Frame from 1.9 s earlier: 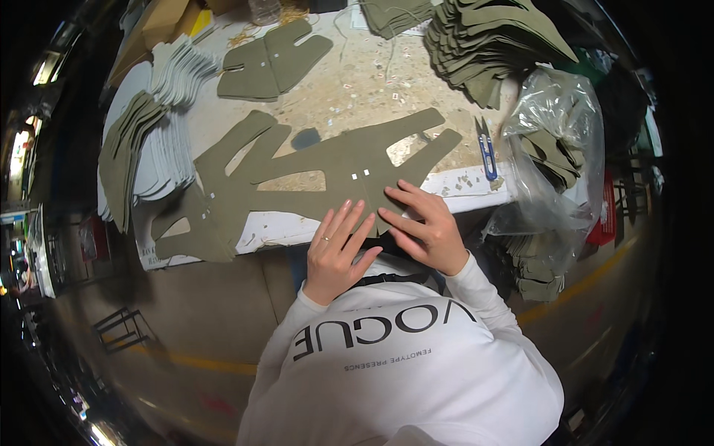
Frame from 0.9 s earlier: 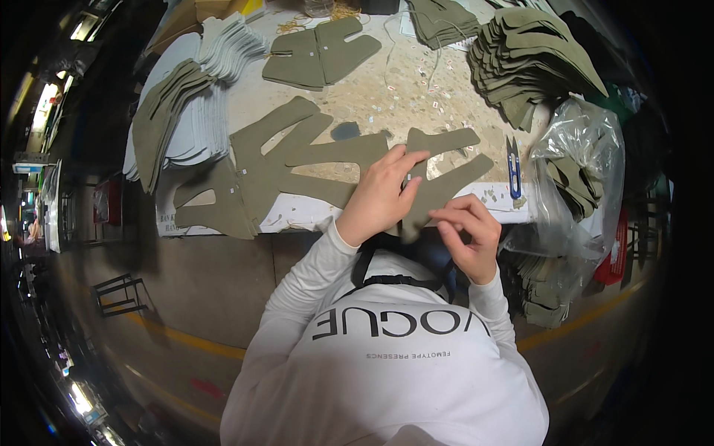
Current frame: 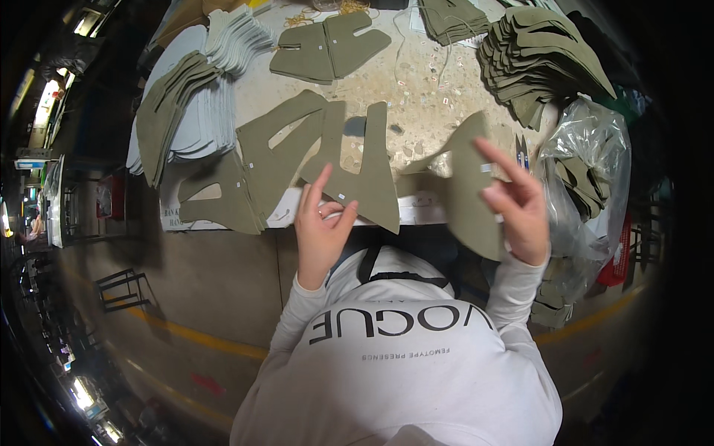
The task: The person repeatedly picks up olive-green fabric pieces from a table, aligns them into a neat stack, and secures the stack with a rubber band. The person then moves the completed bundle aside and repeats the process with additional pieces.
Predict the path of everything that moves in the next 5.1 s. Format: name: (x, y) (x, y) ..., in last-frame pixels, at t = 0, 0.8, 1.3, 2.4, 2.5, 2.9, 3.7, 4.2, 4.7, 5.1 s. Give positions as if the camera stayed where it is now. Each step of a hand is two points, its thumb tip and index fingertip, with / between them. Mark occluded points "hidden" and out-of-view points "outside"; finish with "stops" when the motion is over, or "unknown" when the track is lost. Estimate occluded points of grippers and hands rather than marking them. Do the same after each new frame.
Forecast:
long olive forked fabric piece: (469, 184) (435, 159) (431, 172) stops
short olive notched fabric piece: (307, 54) (307, 54) (307, 54) (309, 53) (309, 52) (288, 41) (228, 219) (229, 208) (379, 185) (411, 179)
short olive notched fabric piece: (351, 45) (351, 45) (351, 45) (351, 40) (349, 41) (470, 45) (350, 185) (357, 192) (345, 179) (345, 179)
left hand: (352, 206)/(329, 164) (318, 196)/(305, 179) (294, 165)/(280, 149) (289, 63)/(275, 56) (292, 61)/(276, 57) (278, 26)/(273, 24) (202, 217)/(205, 208) (204, 204)/(206, 193) (356, 194)/(337, 161) (389, 211)/(387, 178)
right hand: (483, 194)/(477, 143) (439, 194)/(445, 165) (462, 194)/(458, 180) (365, 40)/(366, 23) (358, 39)/(355, 26) (487, 22)/(471, 11) (394, 198)/(383, 174) (403, 216)/(393, 190) (449, 162)/(438, 145) (456, 162)/(451, 148)

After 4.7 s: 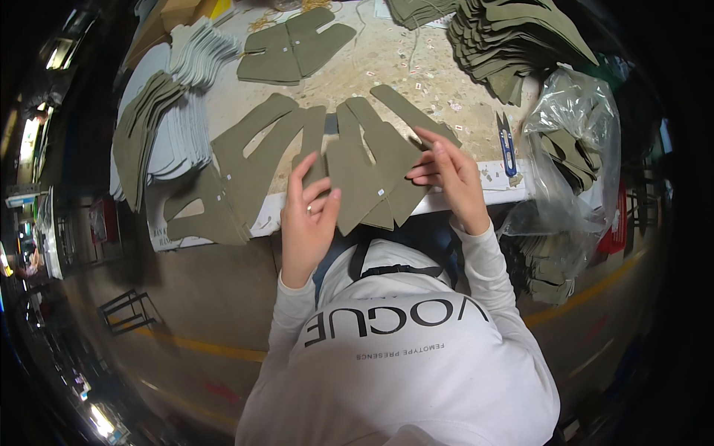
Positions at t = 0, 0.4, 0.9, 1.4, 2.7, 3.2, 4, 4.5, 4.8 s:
long olive forked fabric piece: (413, 139) (413, 139) (413, 139) (401, 121) (501, 152) (487, 144) (367, 166) (378, 162) (426, 166)
long olive forked fabric piece: (314, 134) (314, 134) (314, 134) (325, 153) (354, 157) (345, 168) (319, 180) (247, 194) (393, 174)
short olive notched fabric piece: (359, 181) (392, 169) (412, 167) (412, 165) (527, 150) (530, 138) (402, 155) (422, 156) (430, 167)
short olive notched fabric piece: (318, 178) (318, 178) (318, 178) (337, 193) (316, 169) (308, 187) (303, 189) (240, 217) (377, 176)
left hand: (335, 193)/(313, 161) (372, 206)/(365, 173) (383, 198)/(379, 168) (310, 206)/(287, 186) (293, 188)/(285, 161) (295, 222)/(285, 199) (293, 194)/(289, 167) (221, 224)/(205, 180) (320, 198)/(329, 129)
right hand: (428, 148)/(415, 132) (436, 147)/(429, 134) (447, 153)/(445, 133) (434, 160)/(451, 119) (550, 138)/(544, 108) (554, 124)/(544, 89) (413, 147)/(397, 122) (453, 156)/(449, 132) (444, 170)/(440, 144)

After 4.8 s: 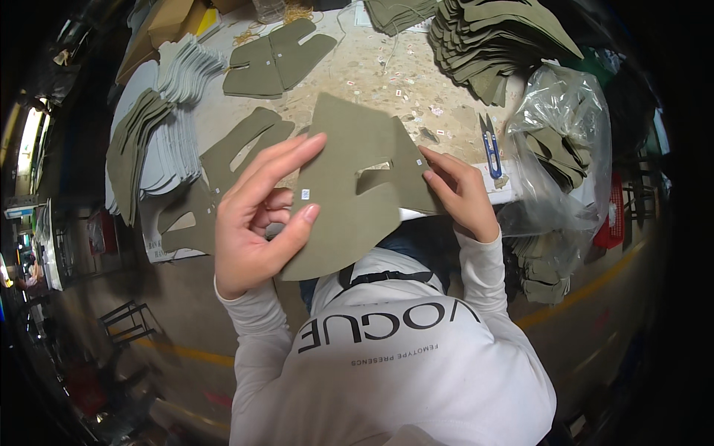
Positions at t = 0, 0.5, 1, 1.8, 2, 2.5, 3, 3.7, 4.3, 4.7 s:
long olive forked fabric piece: (408, 173) (367, 160) (363, 176) (347, 181) (328, 183) (340, 193) (358, 181) (366, 172) (387, 168) (454, 145)
long olive forked fabric piece: (368, 184) (338, 181) (333, 186) (323, 198) (307, 208) (316, 204) (244, 206) (347, 179) (325, 185) (292, 176)
short olive notched fabric piece: (415, 173) (400, 167) (409, 171) (395, 163) (372, 178) (380, 179) (403, 170) (399, 170) (431, 161) (490, 153)
short olive notched fabric piece: (340, 190) (310, 187) (302, 200) (292, 213) (290, 211) (291, 211) (239, 228) (314, 191) (290, 206) (275, 206)
left hand: (299, 210)/(303, 143) (296, 205)/(287, 165) (289, 222)/(282, 179) (269, 223)/(265, 204) (266, 224)/(264, 205) (280, 224)/(272, 191) (222, 242)/(215, 198) (302, 212)/(296, 169) (282, 223)/(271, 183) (277, 230)/(252, 200)
right hand: (428, 176)/(423, 150) (428, 170)/(419, 142) (432, 174)/(418, 144) (445, 177)/(413, 118) (407, 177)/(377, 139) (406, 180)/(381, 152) (434, 161)/(420, 143) (432, 168)/(423, 141) (454, 167)/(438, 138) (508, 148)/(502, 109)

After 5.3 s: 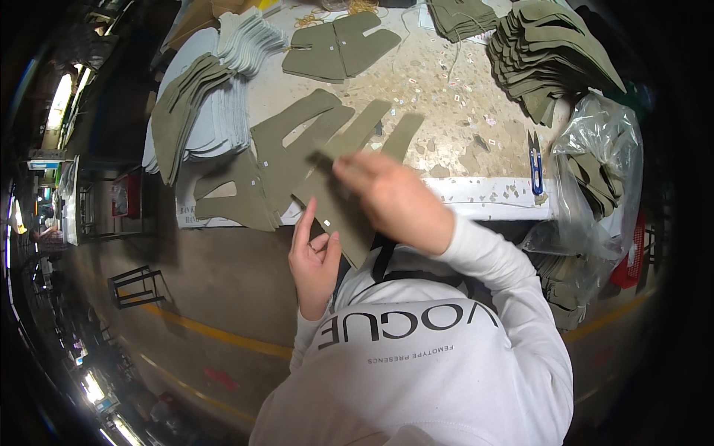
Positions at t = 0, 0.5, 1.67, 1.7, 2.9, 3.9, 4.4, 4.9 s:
long olive forked fabric piece: (363, 145) (344, 173) (175, 107) (176, 107) (181, 98) (181, 98) hidden hidden
long olive forked fabric piece: (340, 190) (341, 180) (176, 111) (177, 111) hidden hidden hidden hidden
short olive notched fabric piece: (348, 184) (323, 194) (166, 130) (166, 130) hidden hidden hidden hidden
short olive notched fabric piece: (338, 214) (318, 203) (165, 137) (166, 137) hidden hidden hidden hidden
long olive forked fabric piece: (280, 149) (280, 149) (280, 149) (280, 149) (308, 221) (434, 149) stops
left hand: (334, 237)/(312, 199) (327, 234)/(303, 202) (159, 142)/(153, 119) (159, 142)/(152, 119) (272, 166)/(260, 144) (388, 182)/(388, 145) (270, 210)/(254, 204) (259, 224)/(246, 207)
right hand: (363, 198)/(342, 166) (341, 242)/(312, 216) (424, 150)/(410, 139) (423, 150)/(410, 139) (349, 225)/(332, 218) (541, 121)/(518, 92) (477, 161)/(464, 148) (437, 204)/(431, 182)

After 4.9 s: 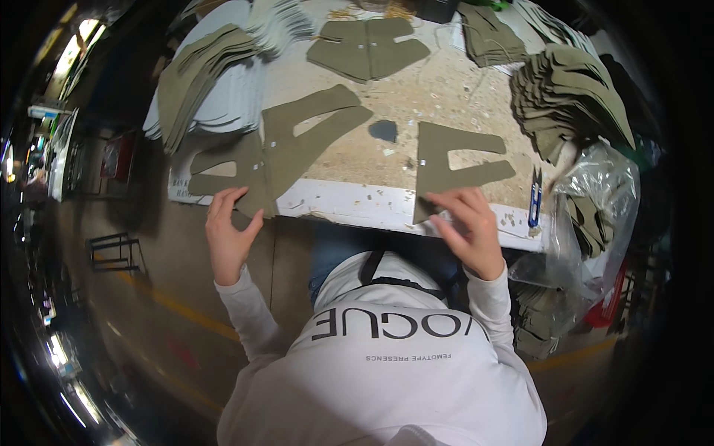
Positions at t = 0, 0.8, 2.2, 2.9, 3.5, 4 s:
long olive forked fabric piece: (243, 173) (393, 167) stops
short olive notched fabric piece: (344, 49) (344, 49) (344, 49) (346, 48) (343, 42) (277, 195)
short olive notched fabric piece: (394, 46) (394, 46) (388, 49) (390, 48) (395, 36) (542, 198)
left hand: (253, 210)/(244, 190) (401, 219)/(400, 196) (321, 58)/(308, 50) (330, 56)/(325, 40) (325, 30)/(327, 21) (253, 176)/(271, 150)
right hand: (437, 220)/(435, 197) (452, 231)/(445, 206) (409, 54)/(420, 49) (417, 52)/(422, 41) (416, 26)/(400, 14) (549, 186)/(537, 169)

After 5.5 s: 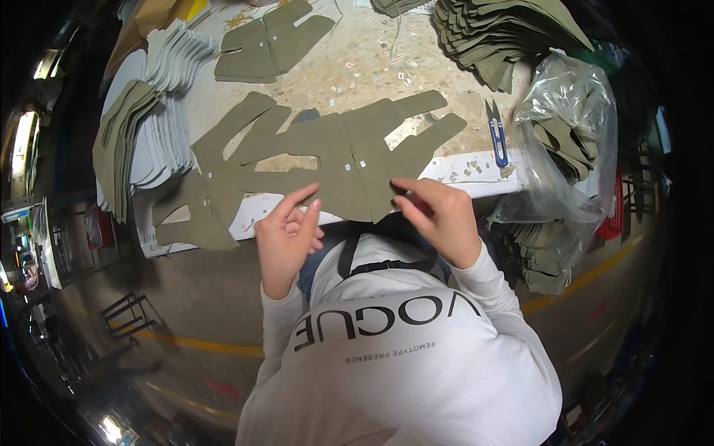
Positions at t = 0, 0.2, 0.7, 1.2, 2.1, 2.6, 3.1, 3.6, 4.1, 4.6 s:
long olive forked fabric piece: (407, 128) (407, 128) (409, 141) (288, 167) (328, 167) (307, 172) (335, 173) (308, 192) (314, 178) (265, 172)
long olive forked fabric piece: (284, 162) (284, 162) (284, 162) (284, 162) (429, 154) (339, 157) (407, 130) (341, 147) (319, 163) (266, 163)
short olive notched fabric piece: (329, 164) (329, 163) (318, 145) (318, 145) (456, 159) (374, 153) (445, 124) (309, 159) (276, 171) (231, 189)
short olive notched fabric piece: (374, 153) (372, 151) (386, 158) (259, 182) (296, 183) (290, 188) (296, 188) (293, 195) (277, 193) (245, 191)
left hand: (316, 205)/(315, 189) (310, 196)/(314, 180) (373, 178)/(377, 132) (241, 198)/(237, 167) (259, 199)/(255, 178) (260, 201)/(258, 182) (277, 202)/(273, 171) (276, 205)/(268, 174) (261, 202)/(255, 174) (242, 177)/(254, 133)
right hand: (398, 205)/(397, 184) (391, 222)/(379, 188) (392, 224)/(388, 203) (361, 160)/(362, 108) (494, 177)/(459, 91) (399, 152)/(379, 112) (474, 134)/(454, 96) (323, 193)/(303, 168) (280, 214)/(262, 186) (365, 126)/(351, 108)

